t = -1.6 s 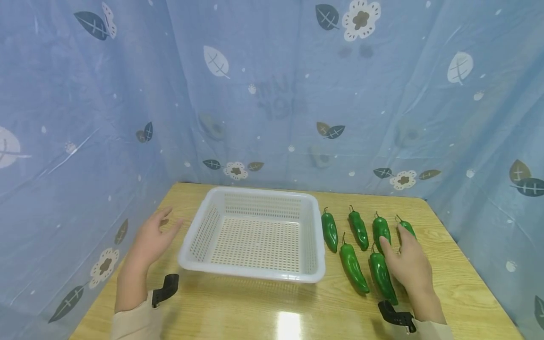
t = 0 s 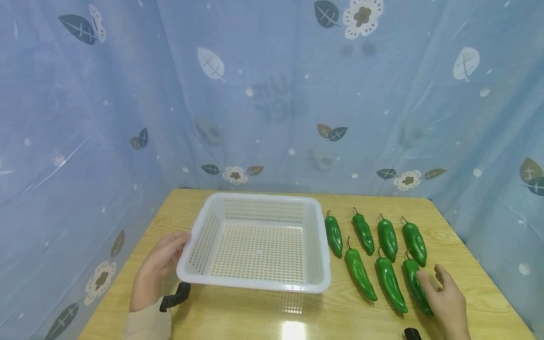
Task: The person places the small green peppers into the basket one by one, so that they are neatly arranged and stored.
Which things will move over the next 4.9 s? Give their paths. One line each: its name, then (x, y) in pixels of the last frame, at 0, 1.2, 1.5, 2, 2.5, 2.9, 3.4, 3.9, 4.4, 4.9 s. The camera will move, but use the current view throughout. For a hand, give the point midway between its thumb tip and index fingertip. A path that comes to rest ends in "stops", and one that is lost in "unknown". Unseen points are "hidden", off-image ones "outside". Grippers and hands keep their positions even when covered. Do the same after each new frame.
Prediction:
small green pepper: (416, 286) (415, 282) (415, 282) (416, 282) (416, 281) (417, 279) (416, 273) (404, 256) (387, 235) (373, 222)
right hand: (434, 269) (423, 275) (422, 276) (421, 276) (420, 275) (421, 274) (421, 267) (408, 252) (391, 231) (375, 218)

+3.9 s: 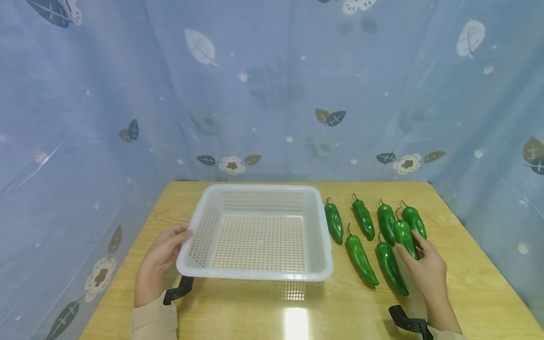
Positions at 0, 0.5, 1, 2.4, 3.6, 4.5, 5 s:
small green pepper: (406, 243) (390, 223) (376, 211) (307, 190) (250, 205) (234, 214) (228, 215)
right hand: (410, 238) (393, 219) (377, 207) (306, 186) (247, 201) (231, 212) (224, 217)

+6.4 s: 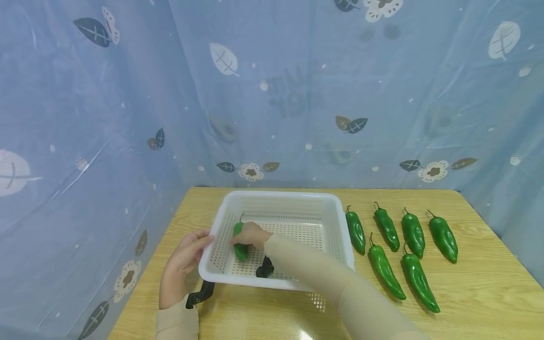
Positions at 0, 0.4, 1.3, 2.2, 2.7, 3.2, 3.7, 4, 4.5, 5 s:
right hand: (235, 242) (235, 244) (235, 244) (237, 240) (255, 216) (279, 196) (310, 189) (335, 185) (374, 194) (407, 221)

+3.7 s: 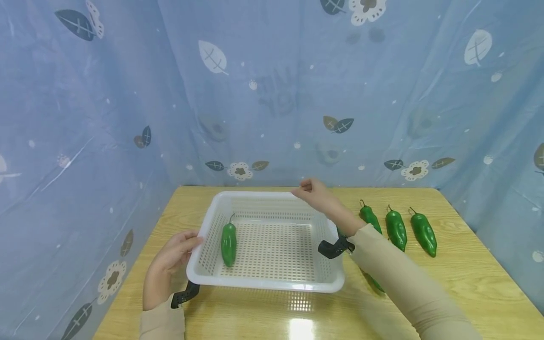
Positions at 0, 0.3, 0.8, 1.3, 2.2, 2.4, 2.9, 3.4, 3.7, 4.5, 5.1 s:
right hand: (298, 188) (323, 183) (360, 191) (390, 217) (406, 258) (405, 260) (398, 263) (395, 264) (395, 264) (400, 264) (403, 262)

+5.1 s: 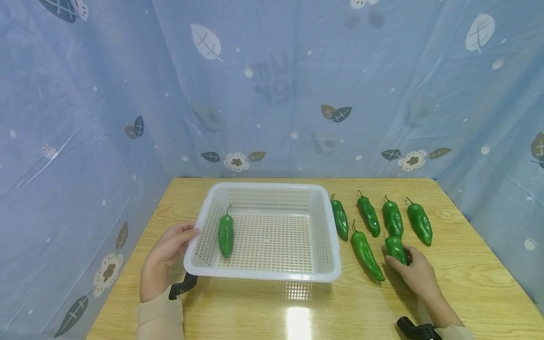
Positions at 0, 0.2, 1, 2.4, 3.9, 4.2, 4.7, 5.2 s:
small green pepper: (399, 257) (398, 255) (395, 234) (356, 199) (300, 191) (288, 193) (270, 203) (258, 213)
right hand: (399, 252) (398, 249) (395, 226) (355, 192) (297, 184) (285, 186) (266, 199) (254, 212)

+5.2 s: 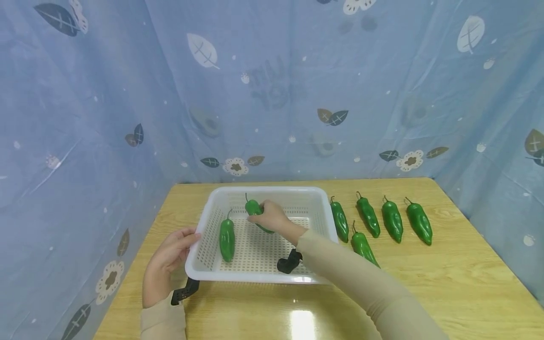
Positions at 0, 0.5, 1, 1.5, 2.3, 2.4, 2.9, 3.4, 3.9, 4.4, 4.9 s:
small green pepper: (258, 216) (253, 222) (249, 228) (246, 234) (242, 237) stops
right hand: (254, 216) (248, 223) (244, 232) (240, 239) (236, 240) (236, 239) (237, 237) (240, 233) (256, 218) (267, 214) (284, 194)

